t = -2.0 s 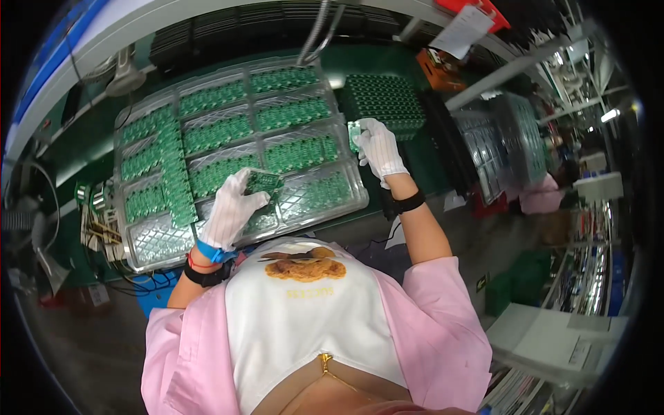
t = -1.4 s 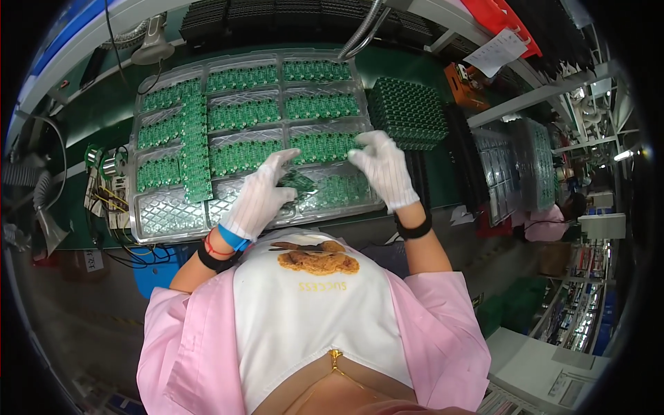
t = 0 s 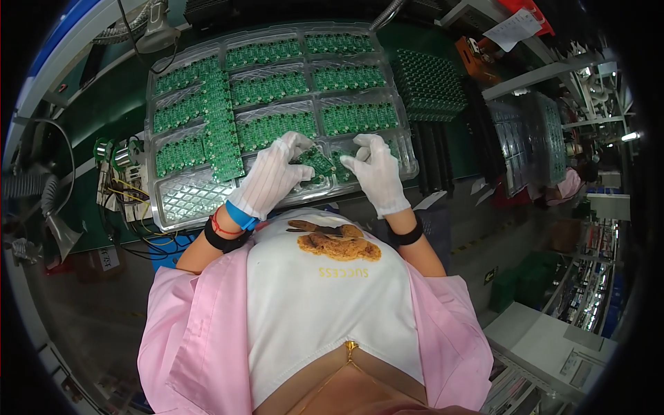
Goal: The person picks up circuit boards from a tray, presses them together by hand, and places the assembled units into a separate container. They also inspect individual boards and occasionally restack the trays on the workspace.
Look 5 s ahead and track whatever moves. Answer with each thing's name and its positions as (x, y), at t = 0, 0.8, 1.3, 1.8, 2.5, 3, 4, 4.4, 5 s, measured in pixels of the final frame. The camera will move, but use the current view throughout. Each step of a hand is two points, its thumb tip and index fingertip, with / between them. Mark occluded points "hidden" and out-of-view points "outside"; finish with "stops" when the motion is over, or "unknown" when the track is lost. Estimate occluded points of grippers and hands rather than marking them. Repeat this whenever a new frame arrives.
green circuit board strip: (314, 165) (303, 151) (335, 142) hidden hidden hidden hidden hidden hidden
green circuit board strip: (219, 120) (219, 120) (219, 120) (218, 120) (202, 114) (304, 83) (295, 139) (350, 144) (371, 169)
left hand: (308, 169)/(309, 142) (309, 149)/(305, 137) (334, 151)/(331, 127) (211, 142)/(190, 123) (215, 147)/(201, 141) (333, 140)/(313, 123) (311, 138)/(301, 117) (350, 148)/(344, 124) (362, 179)/(353, 168)
right hand: (347, 160)/(357, 144) (355, 157)/(359, 148) (346, 159)/(350, 139) (361, 163)/(369, 160) (369, 165)/(374, 157) (350, 164)/(362, 130) (377, 147)/(384, 141) (379, 151)/(388, 140) (381, 175)/(380, 166)

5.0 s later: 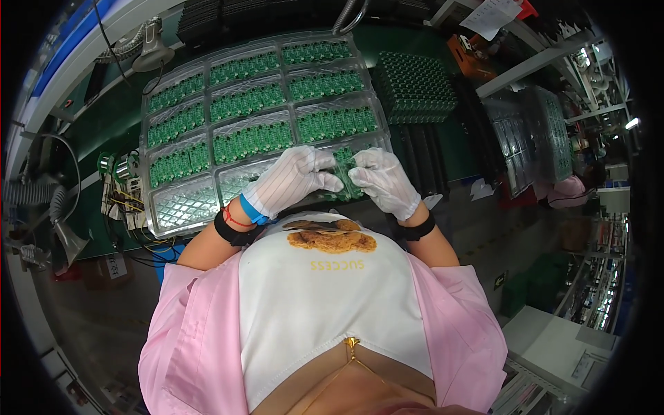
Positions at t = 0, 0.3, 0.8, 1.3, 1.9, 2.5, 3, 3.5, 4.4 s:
green circuit board strip: (344, 174) (307, 161) (325, 173) (316, 168) (337, 165) (299, 162) (236, 182) (258, 210) (159, 212)
left hand: (334, 185)/(324, 174) (306, 166)/(305, 152) (320, 173)/(309, 158) (316, 180)/(311, 164) (322, 172)/(315, 164) (308, 166)/(295, 156) (238, 177)/(227, 167) (254, 207)/(266, 180) (174, 200)/(169, 188)
right hand: (353, 179)/(351, 170) (364, 155)/(369, 148) (343, 163)/(352, 156) (370, 158)/(369, 157) (360, 163)/(367, 158) (386, 144)/(389, 137) (390, 144)/(397, 138) (268, 218)/(269, 205) (237, 183)/(246, 179)

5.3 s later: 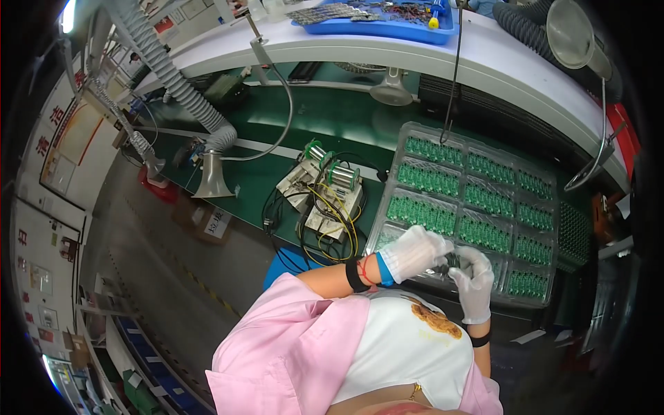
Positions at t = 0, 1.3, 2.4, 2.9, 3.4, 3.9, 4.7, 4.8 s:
green circuit board strip: (446, 265) (424, 247) (442, 276) (446, 257) (456, 288) (449, 248) (448, 289) (445, 274)
left hand: (443, 260)/(441, 252) (416, 244)/(424, 232) (438, 271)/(442, 262) (442, 259)/(457, 231) (437, 297)/(450, 294) (446, 255)/(453, 235) (451, 284)/(448, 279) (451, 273)/(449, 268)
right hand: (456, 269)/(461, 259) (472, 257)/(481, 249) (474, 277)/(477, 273) (478, 265)/(491, 259) (476, 276)/(482, 270) (481, 262)/(491, 256) (487, 277)/(484, 277) (488, 272)/(492, 269)

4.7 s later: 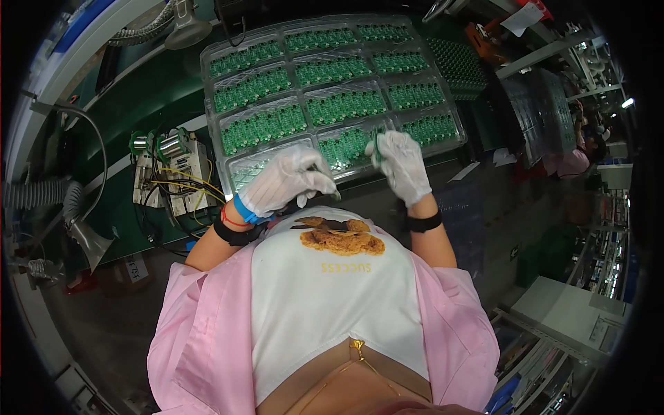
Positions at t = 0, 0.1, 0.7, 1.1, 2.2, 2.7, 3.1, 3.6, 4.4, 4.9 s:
green circuit board strip: (332, 191) (318, 176) (327, 155) hidden hidden hidden hidden hidden hidden hidden
green circuit board strip: hidden hidden hidden hidden hidden (500, 83) (373, 71) (337, 69) (290, 90) (288, 90)
green circuit board strip: hidden hidden hidden hidden hidden (513, 86) (396, 70) (384, 31) (426, 95) (377, 104)
left hand: (331, 184)/(325, 180) (325, 172)/(320, 168) (339, 166)/(330, 112) (267, 123)/(250, 80) (288, 139)/(258, 117) (418, 120)/(395, 87) (393, 116)/(367, 94) (363, 87)/(349, 59) (292, 104)/(264, 87) (365, 124)/(357, 104)
right hand: (375, 148)/(372, 150) (375, 141)/(378, 135) (335, 171)/(336, 150) (382, 128)/(387, 123) (464, 93)/(465, 88) (515, 104)/(517, 93) (412, 83)/(392, 74) (412, 36)/(384, 24) (412, 104)/(405, 91) (385, 113)/(383, 86)

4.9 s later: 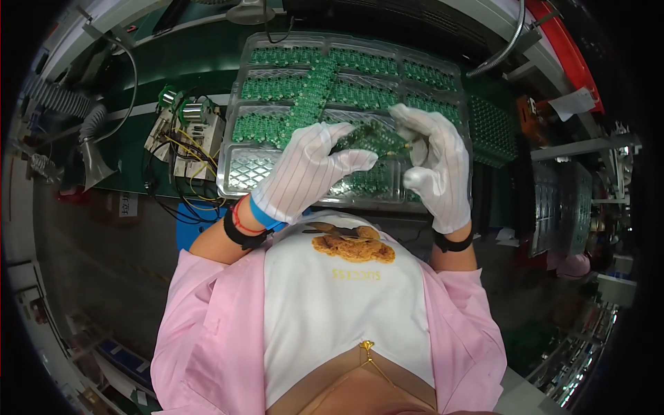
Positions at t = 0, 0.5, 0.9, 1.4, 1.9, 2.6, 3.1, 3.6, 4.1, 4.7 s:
green circuit board strip: (376, 145) (372, 205) (211, 131) (221, 175) (230, 207) (162, 155) (207, 171) (189, 153) (205, 164) (224, 184)
left hand: (359, 161)/(357, 139) (354, 221)/(352, 210) (215, 113)/(209, 85) (224, 189)/(231, 178) (219, 229)/(221, 217) (163, 154)/(161, 141) (200, 176)/(199, 163) (187, 171)/(189, 158) (201, 171)/(196, 154) (216, 196)/(214, 179)
right hand: (377, 157)/(389, 129) (379, 206)/(381, 197) (406, 177)/(410, 171) (347, 195)/(356, 166) (237, 241)/(236, 233) (256, 174)/(257, 163) (208, 182)/(214, 171) (274, 178)/(280, 174) (269, 177)/(277, 160) (225, 194)/(232, 183)

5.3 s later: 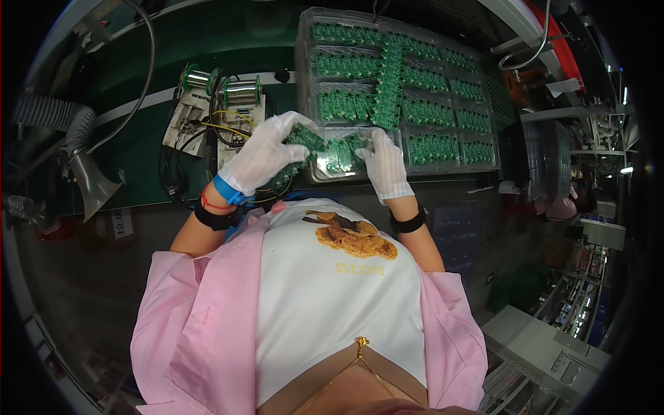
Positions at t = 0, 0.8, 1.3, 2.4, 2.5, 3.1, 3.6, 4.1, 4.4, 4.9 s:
green circuit board strip: (299, 148) (353, 173) (301, 143) (320, 136) (326, 136) (362, 177) (334, 133) (361, 159) (359, 194) (328, 137)
left hand: (312, 152)/(312, 129) (348, 189)/(337, 170) (313, 141)/(305, 123) (325, 147)/(323, 121) (321, 146)/(325, 113) (349, 182)/(356, 163) (340, 143)/(331, 127) (354, 173)/(346, 153) (348, 199)/(347, 178) (338, 121)/(330, 124)
right hand: (360, 147)/(366, 141) (362, 181)/(358, 172) (376, 158)/(375, 147) (384, 149)/(390, 144) (382, 148)/(388, 144) (370, 169)/(374, 162) (385, 146)/(393, 136) (371, 165)/(381, 156) (365, 192)/(370, 185) (399, 145)/(405, 139)

